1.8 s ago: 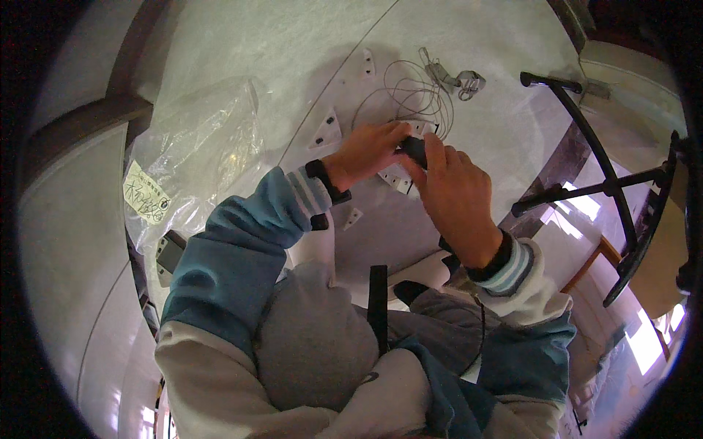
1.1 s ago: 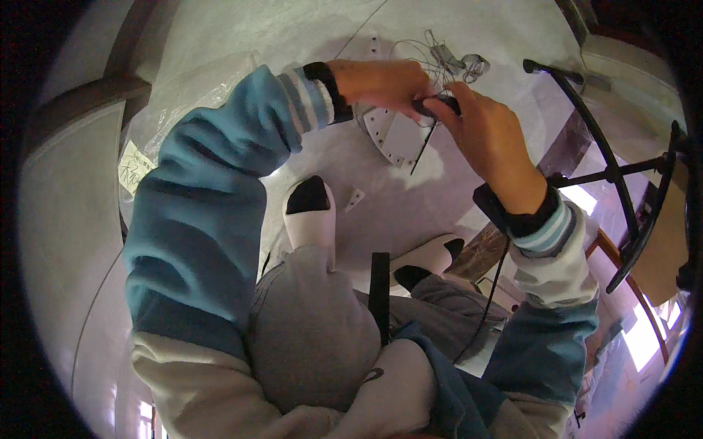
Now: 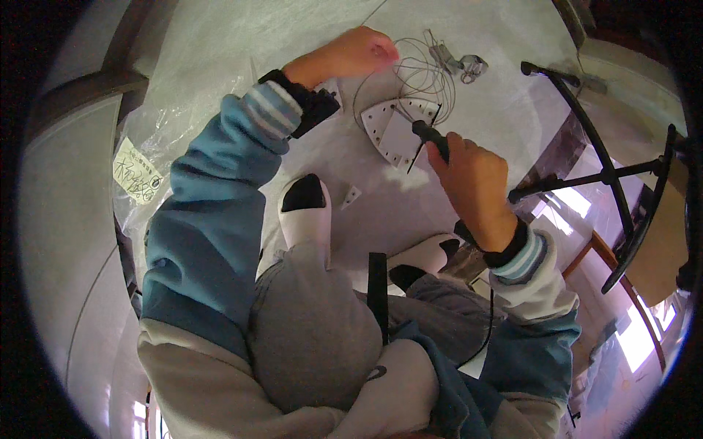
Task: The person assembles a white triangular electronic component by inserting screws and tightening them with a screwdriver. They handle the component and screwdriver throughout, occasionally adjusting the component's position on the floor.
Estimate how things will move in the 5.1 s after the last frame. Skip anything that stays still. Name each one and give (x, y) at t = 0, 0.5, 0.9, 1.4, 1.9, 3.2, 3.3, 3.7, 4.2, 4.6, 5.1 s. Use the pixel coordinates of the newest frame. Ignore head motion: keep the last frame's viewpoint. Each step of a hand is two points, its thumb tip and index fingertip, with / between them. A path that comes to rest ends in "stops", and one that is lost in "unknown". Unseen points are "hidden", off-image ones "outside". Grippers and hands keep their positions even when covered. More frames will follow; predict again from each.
black-handled screwdriver: (423, 131) (409, 109) (417, 117) (410, 130) (420, 138) (418, 133) (424, 127) (420, 131) (423, 130) (433, 129) (430, 130)
left hand: (392, 72)/(400, 68) (410, 107)/(424, 97) (409, 132)/(420, 115) (406, 140)/(413, 108) (412, 151)/(415, 131) (406, 147)/(414, 121) (410, 142)/(415, 116) (411, 146)/(417, 117) (415, 143)/(412, 123) (418, 147)/(428, 118) (417, 144)/(423, 118)
right hand: (429, 146)/(451, 151) (413, 120)/(427, 111) (408, 121)/(422, 91) (413, 153)/(426, 119) (418, 160)/(434, 123) (413, 151)/(428, 126) (419, 147)/(439, 122) (420, 152)/(426, 119) (423, 146)/(445, 123) (444, 156)/(433, 126) (439, 154)/(447, 125)

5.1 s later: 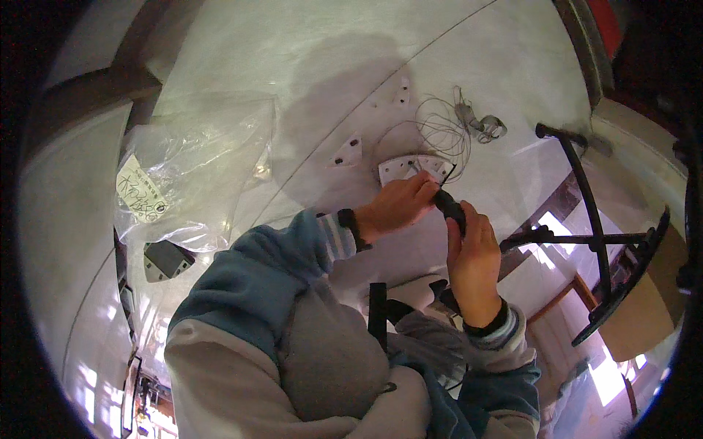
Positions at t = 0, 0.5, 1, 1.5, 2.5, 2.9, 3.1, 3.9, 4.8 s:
right hand: (448, 231)/(460, 205) (447, 244)/(436, 217) (443, 232)/(452, 211) (441, 232)/(458, 208) (445, 233)/(464, 211) (450, 231)/(451, 208) (447, 230)/(461, 208) (440, 232)/(461, 212) (443, 221)/(452, 206)

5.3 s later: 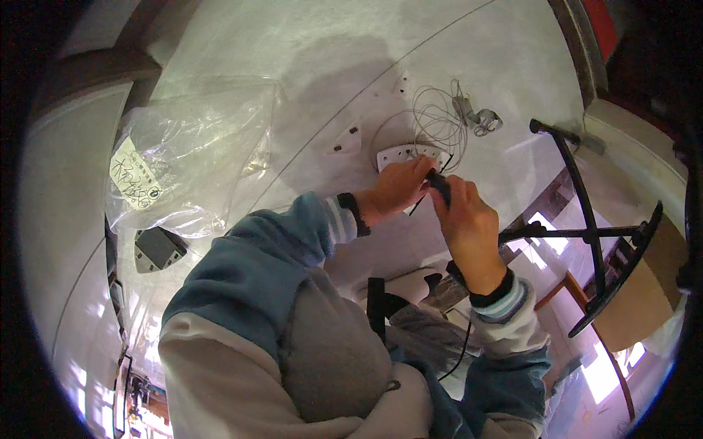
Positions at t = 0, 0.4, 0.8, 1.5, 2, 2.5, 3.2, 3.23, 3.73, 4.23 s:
black-handled screwdriver: (436, 181) (436, 162) (447, 152) (449, 163) (423, 193) (398, 213) (383, 232) (382, 232) (380, 238) (411, 215)
left hand: (432, 187)/(435, 166) (427, 167)/(430, 156) (435, 166)/(431, 151) (434, 174)/(448, 151) (386, 177)/(421, 144) (382, 177)/(415, 138) (379, 179)/(421, 154) (380, 179)/(421, 154) unknown
right hand: (438, 204)/(449, 189) (446, 180)/(450, 154) (458, 161)/(457, 142) (453, 187)/(453, 173) (427, 224)/(435, 201) (392, 249)/(407, 219) (376, 265)/(392, 237) (376, 265)/(392, 238) (372, 269)/(389, 241) (415, 240)/(417, 228)

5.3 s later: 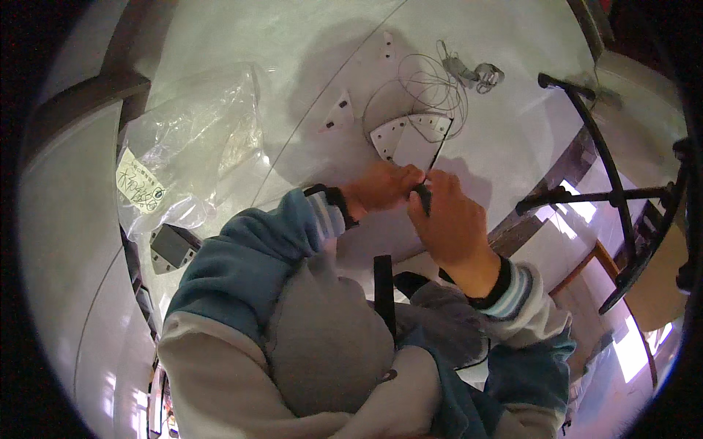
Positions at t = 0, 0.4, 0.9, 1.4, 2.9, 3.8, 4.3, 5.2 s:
black-handled screwdriver: (422, 195) (413, 200) (416, 205) (407, 204) (413, 194) (407, 202) stops
left hand: (414, 193)/(417, 183) (409, 208)/(421, 187) (406, 204)/(417, 186) (405, 204)/(416, 184) stops
right hand: (414, 198)/(423, 187) (412, 216)/(418, 209) (413, 222)/(433, 213) (406, 220)/(418, 200) (403, 221)/(407, 192) (401, 231)/(401, 202) (411, 220)/(418, 209) (415, 231)/(406, 200)

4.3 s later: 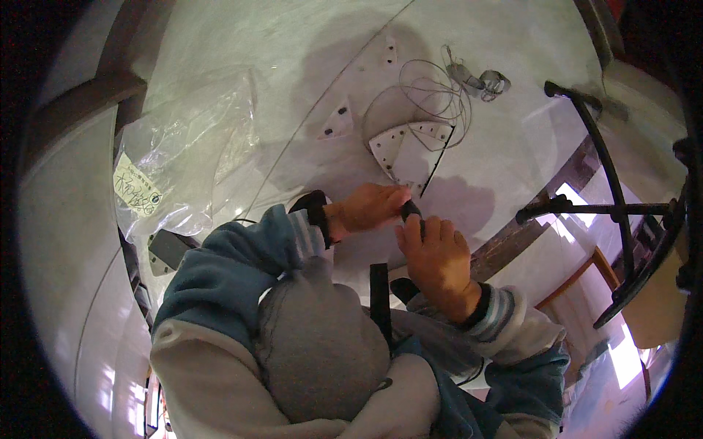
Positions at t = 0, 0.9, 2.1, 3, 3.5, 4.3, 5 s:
left hand: (401, 216)/(410, 198) (398, 214)/(411, 193) (395, 217)/(410, 195) (390, 213)/(412, 191) (397, 213)/(403, 195) (400, 221)/(413, 203) (378, 186)/(410, 159)
right hand: (409, 233)/(416, 222) (412, 245)/(405, 214) (402, 257)/(411, 221) (415, 250)/(405, 222) (408, 253)/(418, 222) (408, 248)/(407, 226) (420, 256)/(411, 230)

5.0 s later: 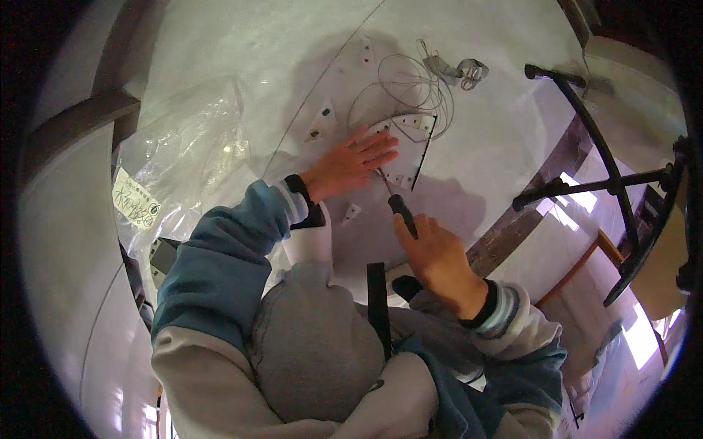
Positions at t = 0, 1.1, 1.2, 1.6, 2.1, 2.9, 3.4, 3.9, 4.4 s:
black-handled screwdriver: (397, 204) (473, 156) (472, 157) (479, 158) stops
white and purple triangular component: (400, 148) (400, 148) (400, 148) (391, 142) (408, 165) (364, 126) (344, 115) (343, 124) (339, 129)
gray cord with bundled adapter: (456, 71) (456, 71) (456, 71) (456, 71) (467, 81) (454, 71) (455, 73) (462, 84) (472, 99)
left hand: (369, 184)/(398, 153) (353, 153)/(391, 137) (354, 154)/(390, 137) (359, 142)/(362, 115) (399, 129)/(409, 111) (363, 74)/(358, 88) (343, 79)/(364, 112) (351, 109)/(375, 114) (351, 101)/(393, 119)
right hand: (414, 245)/(402, 220) (463, 181)/(480, 169) (460, 180)/(477, 168) (410, 158)/(413, 159) (402, 187)/(375, 187) (375, 161)/(360, 157) (355, 168)/(348, 157) (342, 182)/(350, 170) (401, 160)/(417, 154)

